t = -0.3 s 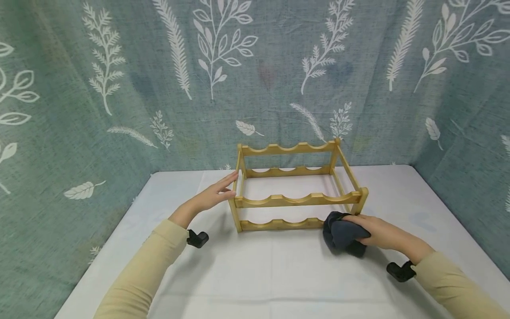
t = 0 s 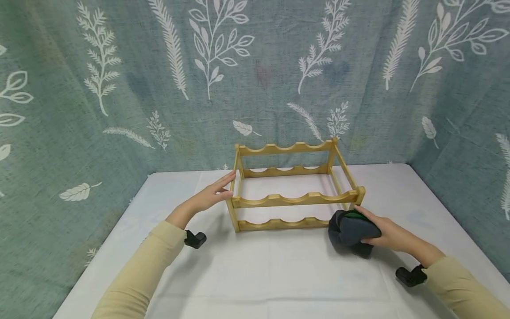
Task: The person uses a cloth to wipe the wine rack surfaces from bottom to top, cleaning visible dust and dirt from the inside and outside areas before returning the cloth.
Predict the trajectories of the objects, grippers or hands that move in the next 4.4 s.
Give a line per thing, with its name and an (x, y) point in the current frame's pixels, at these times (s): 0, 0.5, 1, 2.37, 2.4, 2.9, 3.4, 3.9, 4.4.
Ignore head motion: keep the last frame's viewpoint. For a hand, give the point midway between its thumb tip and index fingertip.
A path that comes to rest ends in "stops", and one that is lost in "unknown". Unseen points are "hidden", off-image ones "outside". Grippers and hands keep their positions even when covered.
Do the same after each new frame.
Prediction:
dark blue cloth: (352, 232) (336, 236) (292, 247) (354, 231) (356, 231) (370, 213) (363, 228) (371, 209) (330, 211)
right hand: (344, 224) (324, 230) (279, 237) (347, 227) (348, 228) (367, 209) (358, 223) (366, 204) (326, 209)

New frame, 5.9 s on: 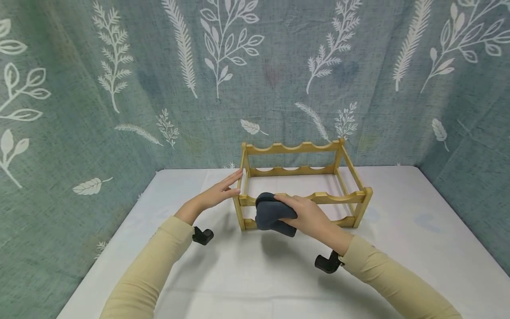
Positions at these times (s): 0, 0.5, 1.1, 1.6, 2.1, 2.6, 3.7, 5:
dark blue cloth: (274, 214) (329, 213) (370, 216) (306, 218) (247, 217) (243, 234) (336, 208) (314, 154)
right hand: (267, 208) (325, 208) (365, 213) (301, 214) (242, 213) (237, 226) (331, 202) (305, 147)

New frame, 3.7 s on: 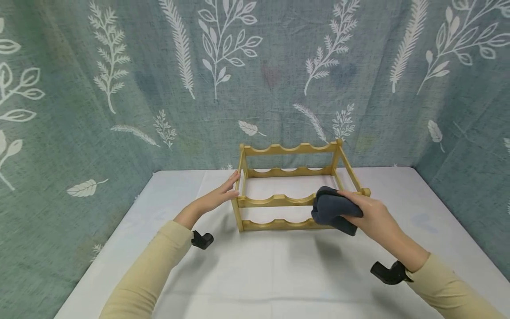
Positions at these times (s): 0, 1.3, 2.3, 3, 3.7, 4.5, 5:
dark blue cloth: (335, 209) (312, 156) (271, 189) (299, 190) (331, 194) (260, 189) (272, 195)
left hand: (232, 180) (237, 196) (238, 201) (238, 201) unknown
right hand: (330, 203) (304, 149) (262, 183) (290, 185) (321, 188) (253, 186) (266, 191)

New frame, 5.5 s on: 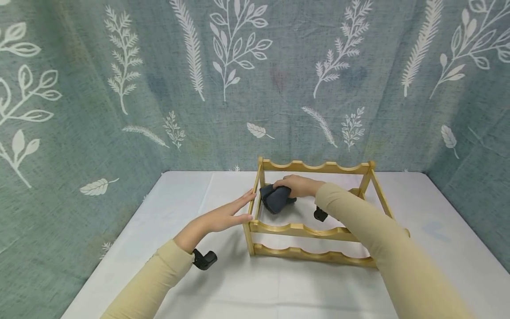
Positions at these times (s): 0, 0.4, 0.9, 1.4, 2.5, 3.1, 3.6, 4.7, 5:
dark blue cloth: (276, 198) (282, 196) (318, 198) (343, 200) (276, 171) (327, 175) (351, 173) (274, 172) (305, 174)
right hand: (270, 193) (276, 190) (310, 192) (335, 194) (272, 167) (320, 168) (346, 168) (272, 167) (300, 169)

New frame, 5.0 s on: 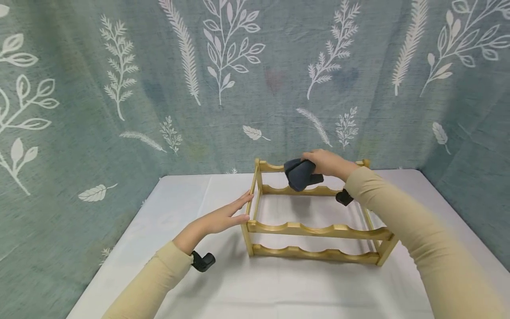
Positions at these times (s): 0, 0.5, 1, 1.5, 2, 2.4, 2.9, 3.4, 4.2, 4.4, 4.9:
dark blue cloth: (300, 174) (345, 168) (365, 143) (364, 155) (363, 160) (366, 172) (357, 188) (367, 166) (366, 211) (365, 214) (359, 215)
wooden wine rack: (317, 210) (317, 210) (317, 210) (318, 210) (312, 207) (298, 208) (290, 208) (292, 209) (302, 214) (305, 213) (306, 206)
left hand: (244, 204) (244, 204) (244, 204) (244, 203) (237, 195) (223, 182) (214, 173) (242, 199) (251, 202) (254, 194) unknown
right hand: (296, 169) (340, 162) (362, 139) (361, 155) (361, 159) (362, 171) (354, 192) (363, 167) (366, 214) (364, 219) (358, 218)

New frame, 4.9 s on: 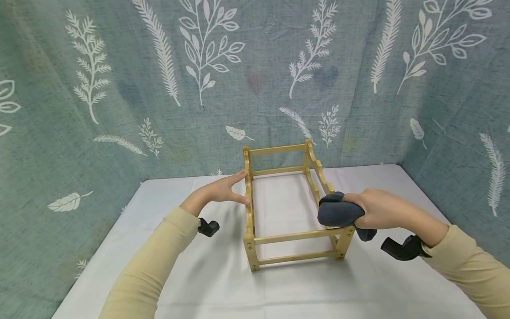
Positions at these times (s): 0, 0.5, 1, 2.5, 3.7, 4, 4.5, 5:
dark blue cloth: (341, 213) (344, 208) (338, 209) (252, 267) (326, 268) (279, 266) (278, 263) (335, 266)
wooden wine rack: (290, 206) (290, 205) (286, 204) (283, 199) stops
right hand: (340, 217) (340, 213) (330, 213) (248, 258) (322, 263) (275, 260) (278, 257) (332, 262)

